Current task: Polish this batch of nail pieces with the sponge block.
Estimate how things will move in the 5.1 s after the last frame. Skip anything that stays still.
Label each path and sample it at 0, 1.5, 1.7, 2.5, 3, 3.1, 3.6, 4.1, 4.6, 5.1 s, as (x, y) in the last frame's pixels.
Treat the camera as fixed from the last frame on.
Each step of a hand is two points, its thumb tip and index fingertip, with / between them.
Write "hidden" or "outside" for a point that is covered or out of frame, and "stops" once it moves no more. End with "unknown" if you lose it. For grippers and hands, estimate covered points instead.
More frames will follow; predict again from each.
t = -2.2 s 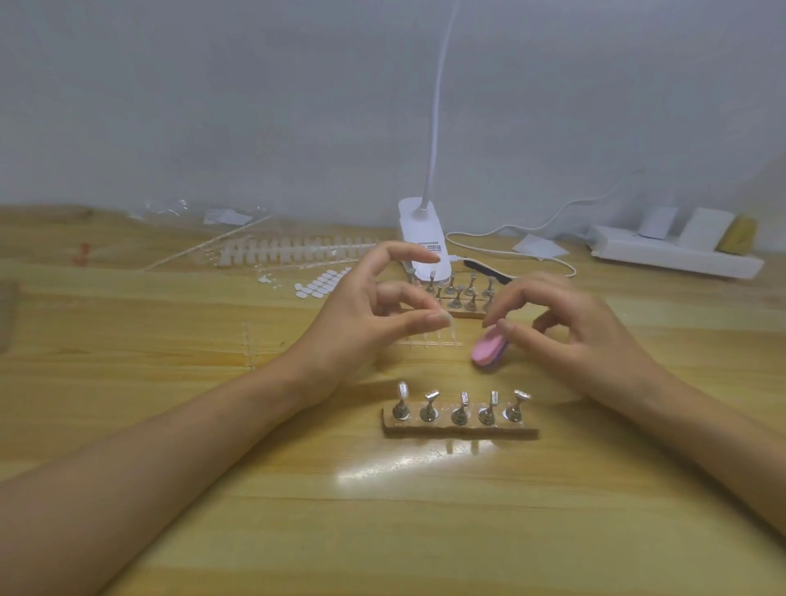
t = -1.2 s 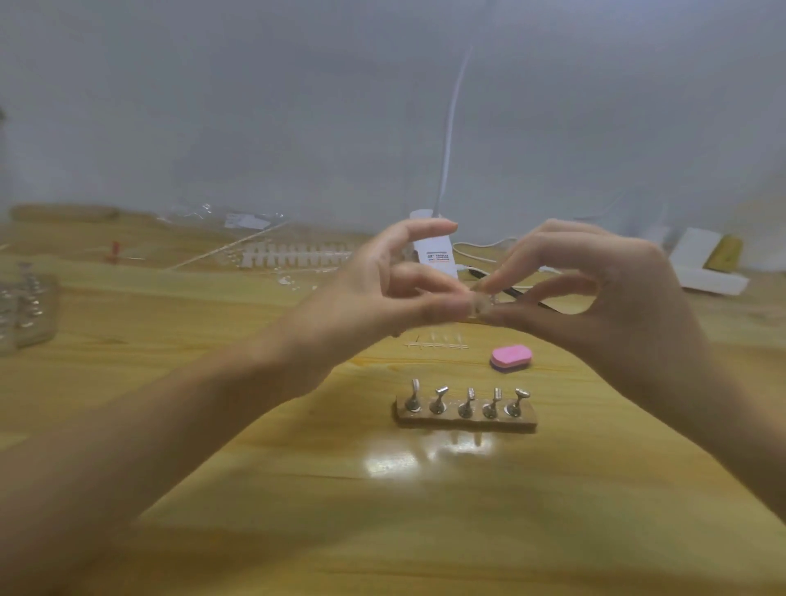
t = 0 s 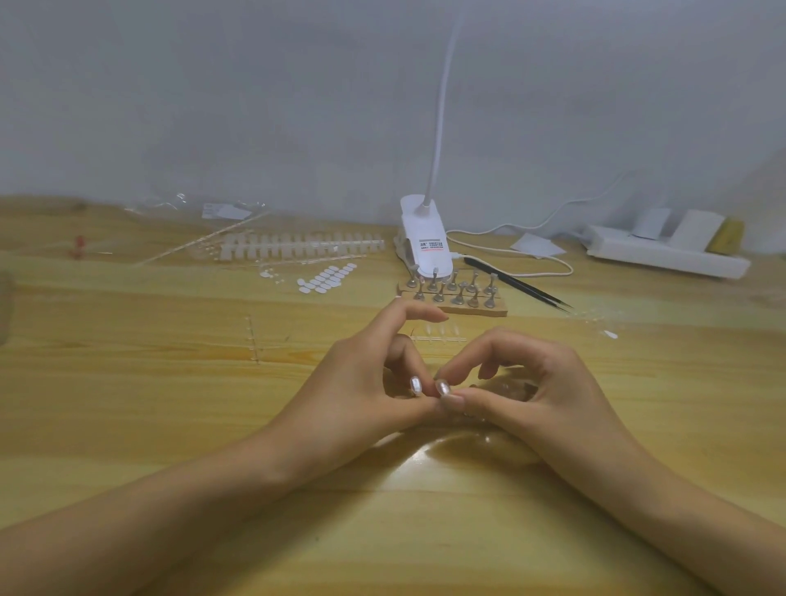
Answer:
left hand: (475, 400)/(455, 313) (420, 313)/(427, 300) (438, 331)/(430, 307) (438, 326)/(435, 325) (437, 318)/(434, 323) (436, 316)/(433, 321) (429, 316)/(422, 320) (422, 314)/(420, 314) (429, 324)/(427, 326) (446, 327)/(436, 324)
right hand: (444, 405)/(445, 391) (497, 337)/(496, 332) (455, 338)/(457, 319) (451, 349)/(446, 318) (462, 347)/(450, 328) (463, 347)/(449, 325) (470, 341)/(453, 325) (452, 345)/(457, 327) (447, 355)/(451, 331) (473, 305)/(477, 307)

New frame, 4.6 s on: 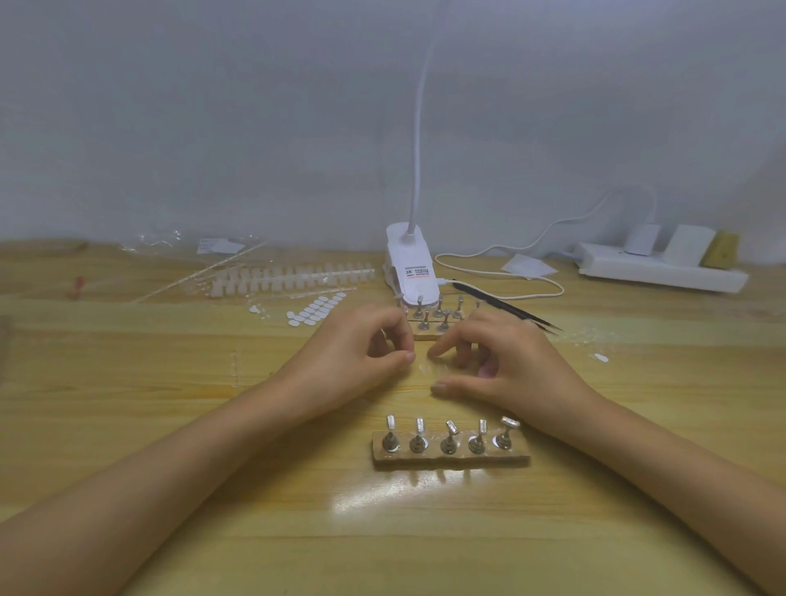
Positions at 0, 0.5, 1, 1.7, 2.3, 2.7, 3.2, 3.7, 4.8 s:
pink and purple sponge block: (490, 367) (490, 367) (461, 371) (461, 362) (450, 389) (466, 365) (448, 389) (466, 359) (461, 379)
clear nail tip: hidden (430, 357) (441, 337) (443, 347) (442, 350) (446, 349) (445, 349) (447, 354) (448, 357)
left hand: (413, 354)/(408, 357) (427, 357)/(417, 355) (441, 341)/(434, 347) (449, 350)/(443, 349) (448, 353)/(442, 351) (449, 353)/(442, 351) (455, 354)/(442, 350) (452, 356)/(446, 355) (456, 360)/(448, 362)
right hand: (430, 386)/(435, 360) (453, 335)/(459, 336) (450, 368)/(444, 364) (454, 353)/(462, 322) (435, 375)/(434, 317) (449, 358)/(448, 286) (440, 376)/(436, 286) (455, 355)/(452, 280) (451, 345)/(441, 287)

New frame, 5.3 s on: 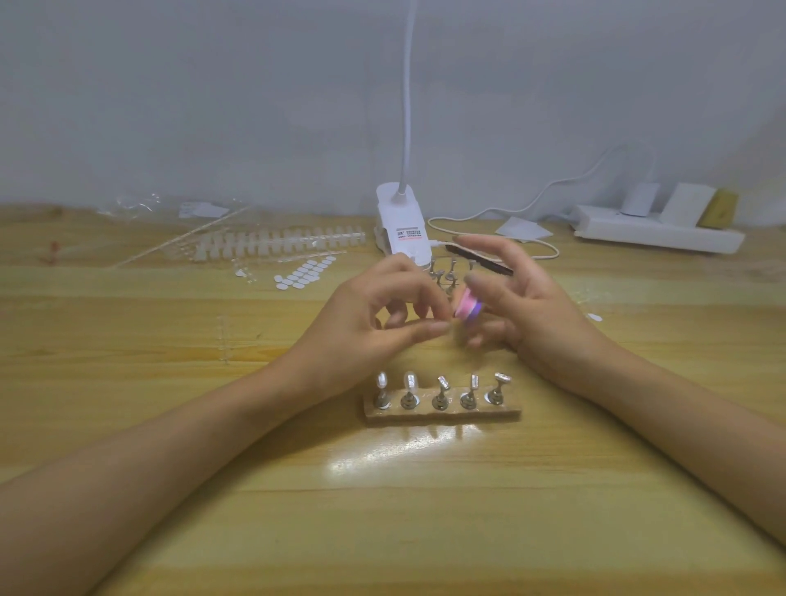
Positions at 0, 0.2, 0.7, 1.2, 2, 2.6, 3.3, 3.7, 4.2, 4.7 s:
pink and purple sponge block: (469, 305) (460, 319) (460, 307) (438, 330) (444, 324) (450, 306) (457, 295) (438, 323) (444, 322) (468, 306)
clear nail tip: (452, 321) (447, 319) (451, 324) (425, 288) (428, 300) (431, 301) (435, 307) stops
left hand: (447, 323)/(443, 323) (447, 320)/(443, 322) (452, 328)/(447, 327) (432, 298)/(414, 306) (434, 301)/(420, 306) (435, 308)/(426, 312) (440, 311)/(430, 314) (434, 311)/(427, 314) (440, 315)/(429, 315) (441, 313)/(432, 318)
right hand: (458, 287)/(444, 240) (450, 295)/(435, 244) (456, 287)/(443, 244) (442, 342)/(424, 297) (445, 319)/(435, 250) (452, 307)/(444, 239) (457, 301)/(447, 235) (441, 321)/(429, 243) (445, 314)/(429, 246) (467, 307)/(451, 267)

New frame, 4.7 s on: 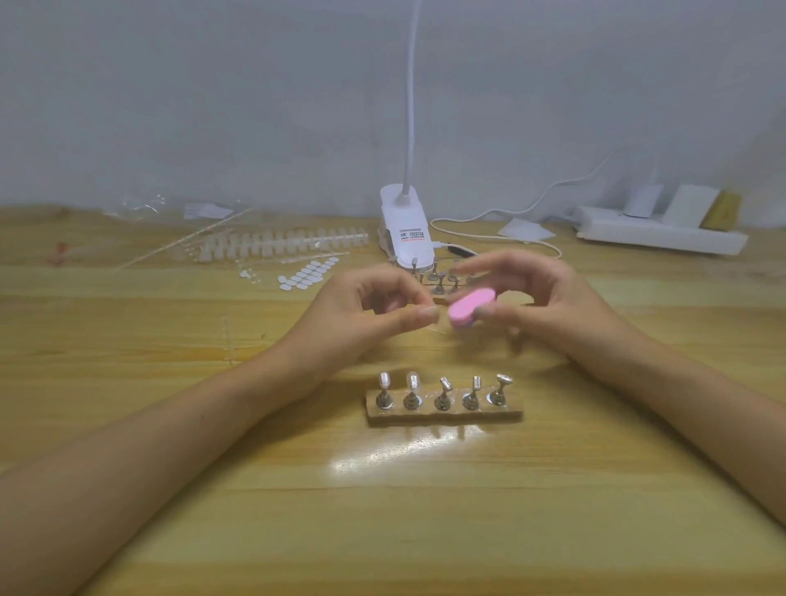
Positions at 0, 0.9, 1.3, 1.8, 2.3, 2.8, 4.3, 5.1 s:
pink and purple sponge block: (470, 307) (455, 346) stops
clear nail tip: (438, 311) (474, 297) (446, 386) stops
left hand: (443, 314)/(435, 319) (479, 348)/(460, 275) (464, 400)/(461, 316) (460, 397)/(457, 308) (457, 398)/(448, 303) (456, 399)/(449, 301) (420, 332)/(420, 318) (411, 329)/(416, 319)
right hand: (469, 308)/(454, 268) (465, 312)/(470, 291) (447, 399)/(443, 376) (441, 399)/(438, 379) (443, 399)/(441, 381) (508, 346)/(484, 393) (437, 318)/(434, 307) (450, 310)/(462, 310)

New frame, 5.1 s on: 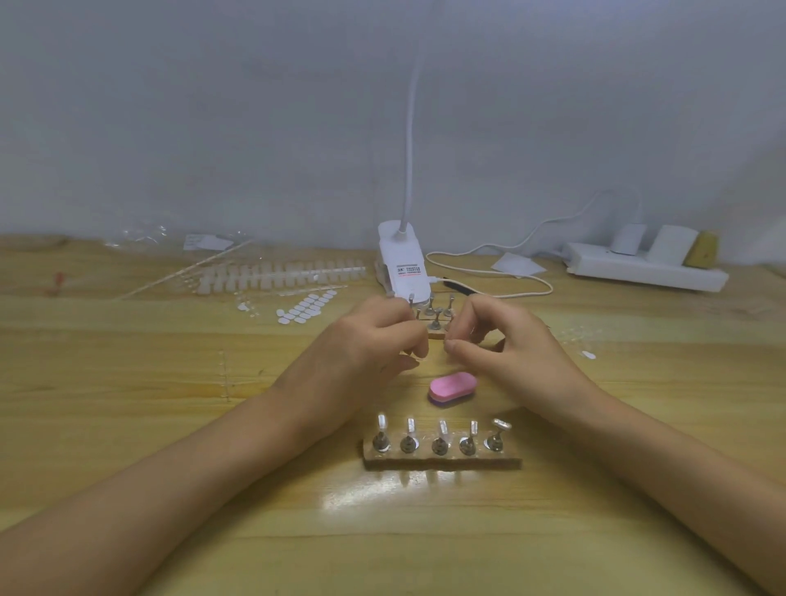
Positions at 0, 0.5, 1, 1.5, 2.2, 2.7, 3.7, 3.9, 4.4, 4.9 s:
pink and purple sponge block: (452, 387) (452, 387) (452, 387) (452, 387) (453, 385) (440, 367) (446, 344) (449, 343) (464, 322) (465, 318)
clear nail tip: (440, 342) (441, 336) (432, 347) (445, 344) (426, 343) (429, 341) (432, 323) (437, 334) stops
clear plastic nail tip strip: (430, 350) (444, 357) (431, 358) (425, 373) stops
left hand: (407, 366)/(413, 356) (435, 351)/(437, 331) (429, 359)/(418, 357) (432, 362)/(419, 343) (428, 347)/(413, 350) (434, 348)/(422, 350) (434, 324)/(424, 327) (440, 338)/(430, 339) stops
right hand: (446, 346)/(458, 347) (444, 336)/(455, 341) (438, 346)/(448, 350) (444, 344)/(454, 342) (444, 399)/(449, 376) (438, 367)/(429, 347) (455, 335)/(437, 316) (453, 332)/(443, 325) (473, 314)/(473, 315) (473, 314)/(465, 309)

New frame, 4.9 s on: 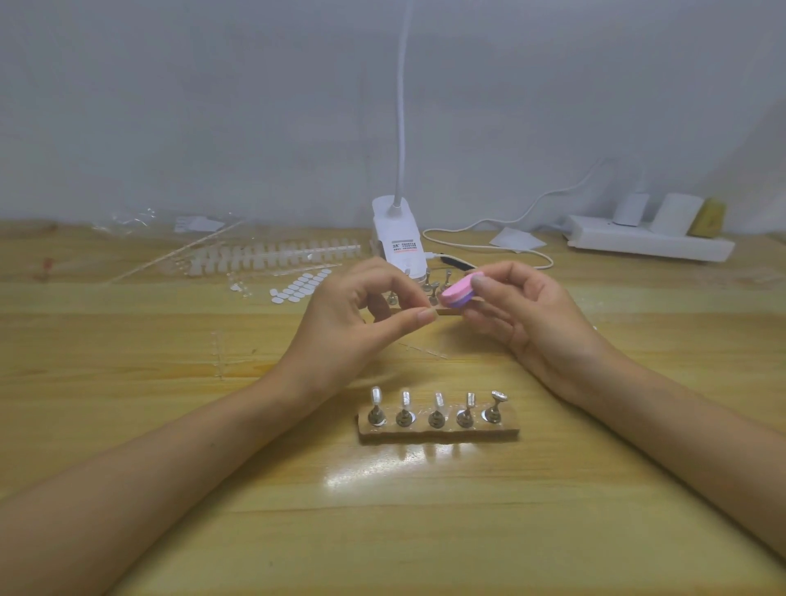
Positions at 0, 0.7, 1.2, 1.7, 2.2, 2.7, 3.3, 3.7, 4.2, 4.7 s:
pink and purple sponge block: (462, 290) (457, 295) (460, 293) (451, 306) (445, 315) (433, 338) (453, 302) (440, 320) (449, 307) (452, 301)
right hand: (469, 286)/(462, 282) (463, 292)/(461, 289) (468, 293)/(464, 289) (458, 301)/(456, 297) (454, 304)/(450, 300) (445, 315)/(444, 310) (460, 293)/(456, 294) (447, 300)/(446, 303) (454, 294)/(452, 298) (458, 291)/(456, 291)

